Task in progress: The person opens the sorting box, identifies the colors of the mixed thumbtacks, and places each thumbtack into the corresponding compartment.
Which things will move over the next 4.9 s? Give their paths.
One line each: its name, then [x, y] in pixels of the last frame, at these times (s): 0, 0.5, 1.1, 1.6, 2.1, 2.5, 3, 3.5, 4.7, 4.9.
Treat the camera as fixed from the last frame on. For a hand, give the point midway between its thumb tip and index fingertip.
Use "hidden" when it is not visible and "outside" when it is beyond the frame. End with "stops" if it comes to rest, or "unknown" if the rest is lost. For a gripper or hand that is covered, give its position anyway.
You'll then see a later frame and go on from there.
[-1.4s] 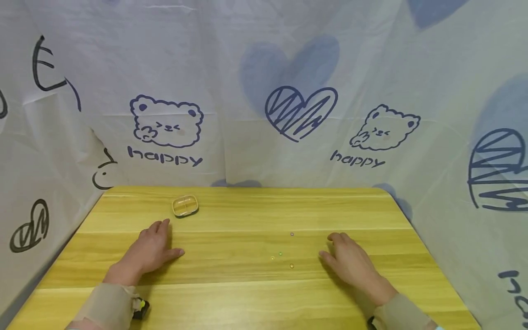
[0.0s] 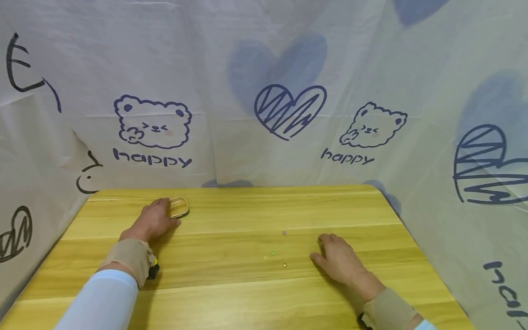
yellow sorting box with clear hinged lid: [177, 208] [183, 212] [190, 222] [205, 235] [226, 249] [237, 261] stops
left hand: [176, 207] [181, 211] [189, 221] [205, 231] [223, 245] [233, 255] [233, 257] stops
right hand: [311, 243] [311, 243] [311, 243] [311, 243] [310, 242] [300, 238] [256, 250] [241, 255] [240, 262] [239, 260]

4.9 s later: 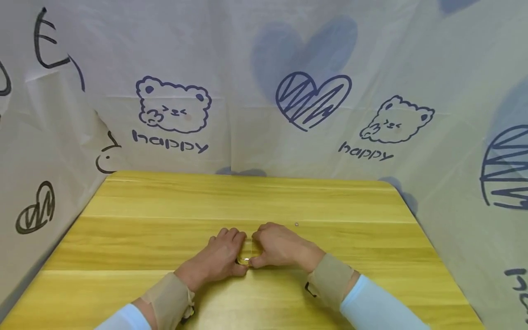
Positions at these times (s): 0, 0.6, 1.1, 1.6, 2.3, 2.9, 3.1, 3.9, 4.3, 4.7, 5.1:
right hand: [252, 249] [251, 247] [253, 246] [257, 246] [257, 231] [258, 223] [259, 221] [262, 218] [282, 218] [285, 234] [279, 239]

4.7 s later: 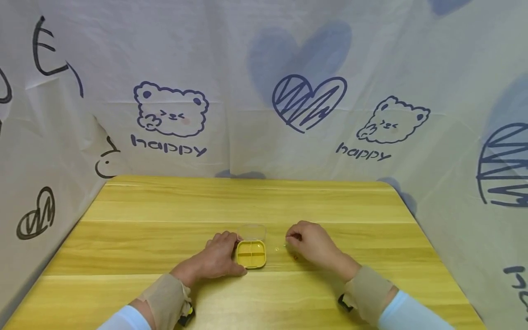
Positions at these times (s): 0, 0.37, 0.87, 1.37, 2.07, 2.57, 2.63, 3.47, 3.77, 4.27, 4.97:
green thumbtack: [285, 244] hidden hidden hidden [287, 232] [283, 228] [284, 226] [288, 218] [294, 214] [299, 214] [299, 217]
right hand: [284, 236] [278, 240] [282, 239] [283, 238] [284, 229] [282, 226] [282, 225] [289, 217] [294, 214] [297, 214] [297, 217]

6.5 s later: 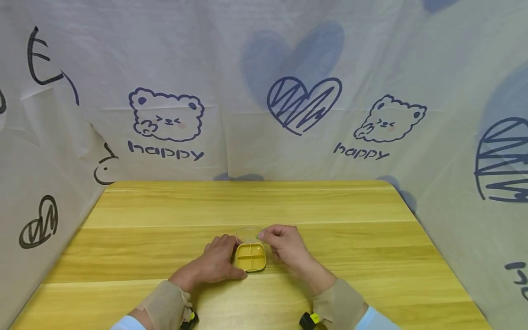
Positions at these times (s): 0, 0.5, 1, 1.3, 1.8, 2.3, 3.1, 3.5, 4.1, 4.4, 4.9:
green thumbtack: [258, 236] [248, 245] hidden hidden hidden hidden [243, 253] stops
right hand: [257, 233] [247, 242] [246, 245] [248, 246] [248, 245] [246, 246] [276, 233] [285, 238] [274, 245] stops

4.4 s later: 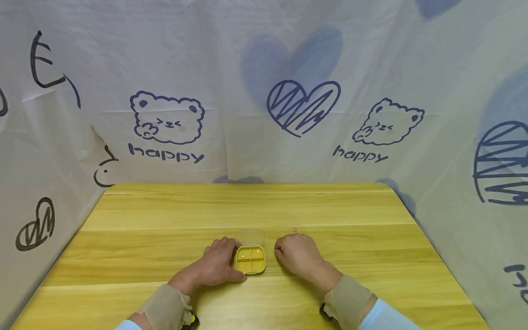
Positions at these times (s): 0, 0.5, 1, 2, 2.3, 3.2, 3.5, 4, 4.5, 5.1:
right hand: [274, 247] [275, 247] [277, 243] [284, 229] [282, 227] [286, 223] stops

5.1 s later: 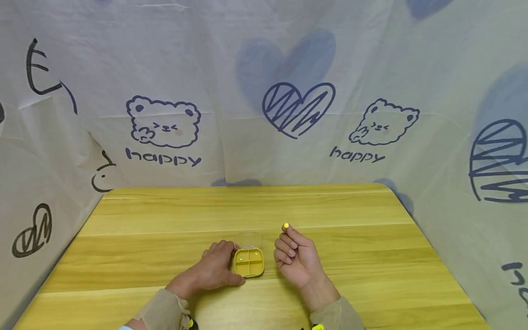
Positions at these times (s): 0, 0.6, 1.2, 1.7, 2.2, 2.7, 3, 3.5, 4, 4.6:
yellow thumbtack: [286, 225] [283, 226] [274, 232] [258, 251] [256, 253] [254, 255] stops
gold thumbtack: [293, 263] [293, 263] [293, 263] [293, 263] [293, 263] [293, 263] [293, 263] [293, 263] [292, 263] [289, 248]
right hand: [285, 225] [284, 226] [274, 231] [257, 247] [255, 250] [254, 248] [269, 240] [290, 258] [288, 258] [287, 242]

